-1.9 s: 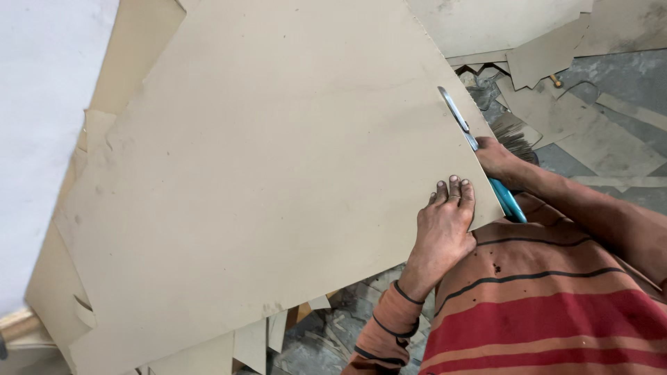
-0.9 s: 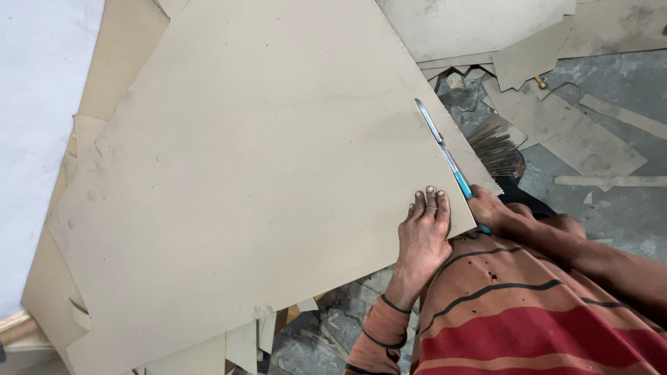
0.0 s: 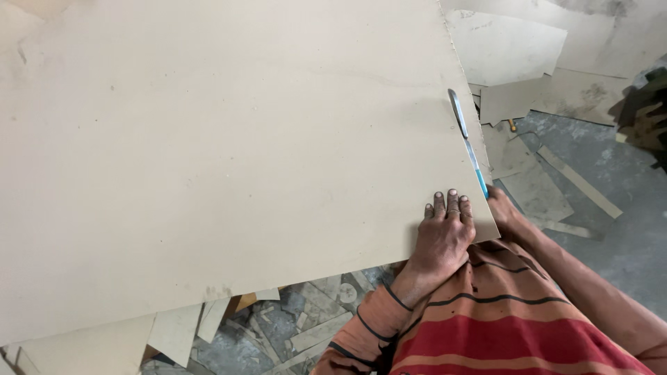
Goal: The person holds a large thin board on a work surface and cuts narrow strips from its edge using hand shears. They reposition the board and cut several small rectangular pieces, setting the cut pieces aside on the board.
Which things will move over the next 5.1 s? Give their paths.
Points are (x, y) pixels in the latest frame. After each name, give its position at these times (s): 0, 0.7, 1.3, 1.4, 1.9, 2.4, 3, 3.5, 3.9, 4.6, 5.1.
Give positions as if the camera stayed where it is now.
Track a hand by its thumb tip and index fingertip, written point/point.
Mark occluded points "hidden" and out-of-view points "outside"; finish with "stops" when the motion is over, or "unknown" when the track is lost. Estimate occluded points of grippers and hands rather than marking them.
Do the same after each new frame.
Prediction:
metal hand shears with teal handles: (469, 149) (471, 133) (474, 114) (474, 107) (472, 88) (459, 66) (450, 56) (444, 48) (442, 43) (444, 68) (444, 71)
large thin beige board: (245, 120) (247, 132) (266, 145) (267, 146) (263, 151) (257, 150) (252, 155) (245, 156) (234, 150) (220, 135) (227, 130)
left hand: (460, 238)/(462, 196) (462, 231)/(464, 196) (470, 218)/(467, 192) (470, 217)/(467, 191) (474, 215)/(470, 188) (474, 216)/(473, 186) (473, 212)/(470, 186) (469, 217)/(467, 189) (462, 222)/(461, 191) (458, 222)/(460, 193) (457, 220)/(460, 193)
right hand: (465, 193)/(468, 189) (476, 183)/(475, 180) (471, 170)/(471, 167) (470, 168)/(469, 165) (474, 165)/(473, 158) (465, 139)/(462, 146) (455, 123)/(442, 129) (445, 122)/(433, 127) (442, 117)/(429, 124) (442, 125)/(443, 122) (439, 108)/(441, 119)

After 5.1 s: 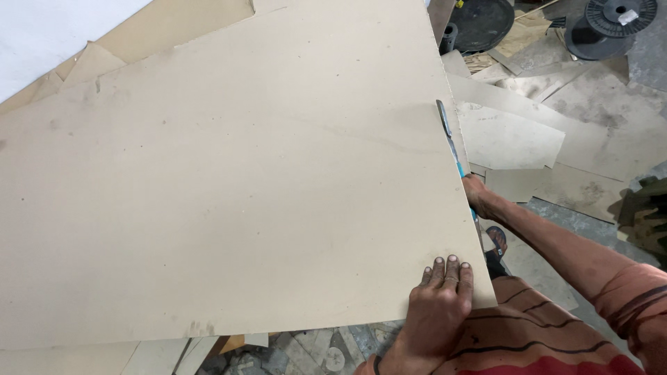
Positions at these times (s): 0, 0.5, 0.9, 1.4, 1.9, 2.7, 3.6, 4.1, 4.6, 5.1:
metal hand shears with teal handles: (453, 149) (447, 142) (447, 141) (445, 137) (446, 131) (443, 119) (446, 106) (444, 104) (436, 106) (430, 102)
large thin beige board: (255, 175) (274, 153) (282, 143) (290, 137) (289, 140) (298, 135) (314, 133) (298, 129) (301, 124) (305, 117)
left hand: (459, 289)/(464, 263) (452, 303)/(463, 264) (450, 300)/(462, 262) (454, 290)/(462, 261) (452, 293)/(462, 262) (456, 288)/(461, 264) (456, 289)/(472, 258) (467, 282)/(472, 254) (447, 286)/(446, 268) (450, 290)/(454, 262)
right hand: (447, 180)/(448, 190) (444, 172)/(449, 181) (443, 171)/(451, 180) (435, 169)/(439, 169) (437, 154)/(439, 166) (431, 137)/(432, 151) (429, 121)/(430, 132) (432, 142)/(429, 134) (419, 121)/(428, 140) (407, 131)/(415, 133)

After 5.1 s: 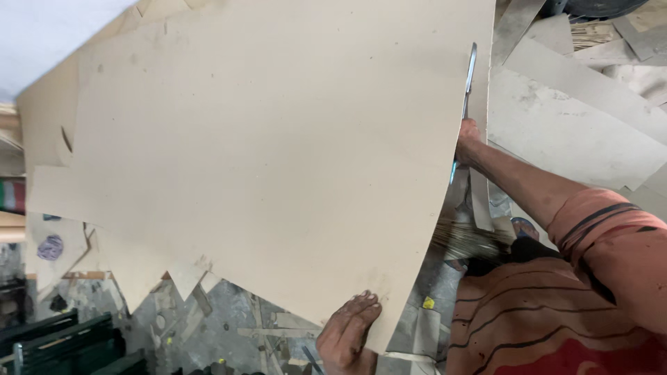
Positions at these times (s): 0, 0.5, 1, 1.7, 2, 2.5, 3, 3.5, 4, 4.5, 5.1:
metal hand shears with teal handles: (466, 102) (478, 65) (474, 80) (477, 88) (489, 155) (590, 95) (616, 31) (558, 20) (556, 28) (556, 29) (619, 102)
large thin beige board: (276, 135) (255, 148) (268, 123) (294, 141) (306, 149) (336, 175) stops
long narrow beige board strip: (478, 112) (478, 112) (478, 112) (478, 112) (478, 112) (467, 137) (471, 153) (470, 186) (469, 193) (471, 198) (376, 239)
left hand: (368, 323)/(376, 303) (373, 340)/(383, 318) (377, 338)/(381, 332) (389, 336)/(357, 348) (409, 330)/(408, 315) (507, 153)/(463, 152) (493, 170)/(460, 159) (485, 180)/(456, 164) (484, 178)/(459, 165) (488, 194)/(476, 178) (406, 226)/(375, 205)
right hand: (429, 131)/(442, 133) (446, 102)/(436, 107) (436, 127)/(447, 121) (456, 115)/(448, 121) (488, 190)/(486, 184) (605, 147)/(600, 146) outside/(651, 49) (611, 26)/(584, 35) (604, 43)/(587, 45) (599, 50)/(594, 43) outside/(654, 140)

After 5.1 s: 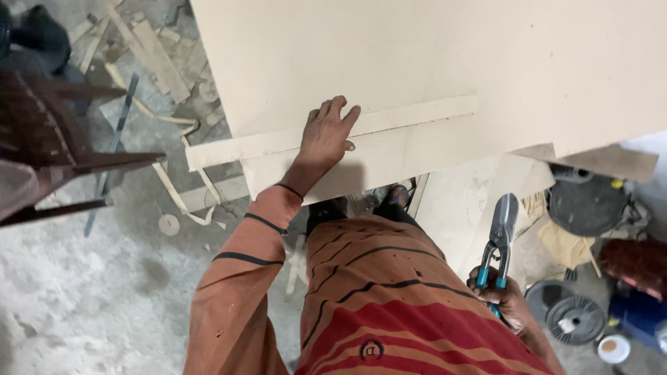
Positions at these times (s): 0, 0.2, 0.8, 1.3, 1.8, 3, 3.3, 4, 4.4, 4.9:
metal hand shears with teal handles: (497, 250) (470, 247) (453, 178) (451, 181) (444, 173) (451, 174) (456, 167) (450, 162) (456, 189) (472, 187)
long narrow beige board strip: (336, 129) (323, 122) (329, 98) (353, 84) (360, 80) (360, 110) (358, 114) (335, 107) (364, 79) (362, 93)
left hand: (347, 143)/(356, 105) (379, 139)/(386, 99) (405, 120)/(417, 101) (403, 115)/(418, 99) (411, 111)/(425, 102) (411, 131)/(424, 111) (404, 132)/(419, 111) (407, 106)/(411, 77) (395, 119)/(405, 80) (399, 111)/(415, 93)
right hand: (477, 291)/(473, 276) (439, 276)/(440, 266) (459, 215)/(450, 199) (460, 216)/(448, 199) (445, 205)/(436, 190) (449, 205)/(450, 203) (450, 177)/(448, 183) (449, 199)/(446, 191) (463, 217)/(455, 227) (478, 222)/(476, 226)

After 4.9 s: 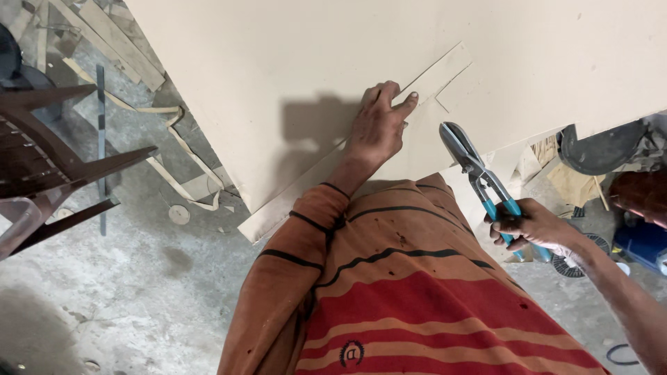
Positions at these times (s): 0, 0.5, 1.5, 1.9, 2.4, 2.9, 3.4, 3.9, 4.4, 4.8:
metal hand shears with teal handles: (485, 182) (480, 145) (476, 130) (478, 137) (480, 129) (496, 176) (486, 162) (484, 145) (482, 138) (481, 133)
long narrow beige board strip: (356, 143) (355, 143) (351, 152) (357, 166) (333, 159) (351, 140) (368, 129) (366, 128) (366, 133) (365, 134)
left hand: (399, 120)/(417, 98) (395, 111)/(417, 91) (397, 118)/(423, 95) (404, 130)/(426, 105) (399, 113)/(406, 81) (388, 122)/(399, 95) (406, 117)/(419, 93) (403, 106)/(421, 89) (404, 112)/(426, 96) (401, 115)/(426, 96)
right hand: (493, 223)/(490, 222) (493, 194)/(486, 185) (478, 179)/(481, 178) (482, 166)/(483, 179) (486, 172)/(495, 178) (504, 223)/(498, 216) (502, 210)/(492, 199) (499, 198)/(489, 181) (495, 192)/(484, 175) (483, 182)/(479, 178)

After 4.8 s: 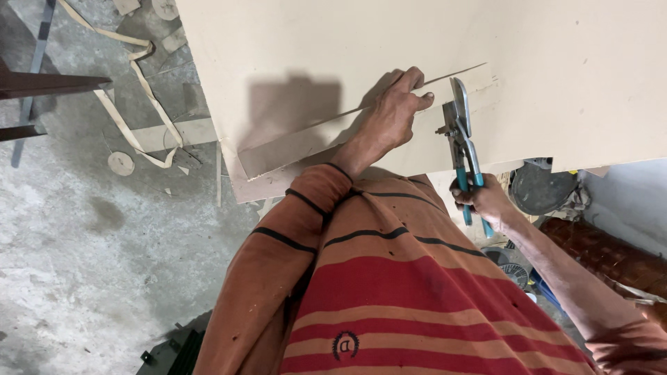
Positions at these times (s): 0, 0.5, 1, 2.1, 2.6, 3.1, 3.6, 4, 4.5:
metal hand shears with teal handles: (465, 151) (470, 148) (479, 171) (464, 172) (463, 160) (472, 152) (474, 141) stops
long narrow beige board strip: (364, 122) (366, 138) (353, 109) (383, 99) (389, 101) (389, 100) (382, 98) (379, 107) (383, 109)
left hand: (404, 113)/(432, 101) (407, 127)/(436, 111) (417, 93)/(431, 67) (417, 105)/(428, 72) (420, 107)/(428, 75) (419, 102)/(430, 73) (408, 91)/(429, 72) (406, 104)/(429, 82) (413, 113)/(431, 84)
right hand: (456, 196)/(453, 192) (472, 201)/(465, 185) (476, 222)/(479, 220) (467, 217)/(464, 214) (474, 213)/(465, 201) (481, 209)/(473, 192) (481, 198)/(473, 179) (481, 199)/(471, 180) (467, 195)/(465, 188)

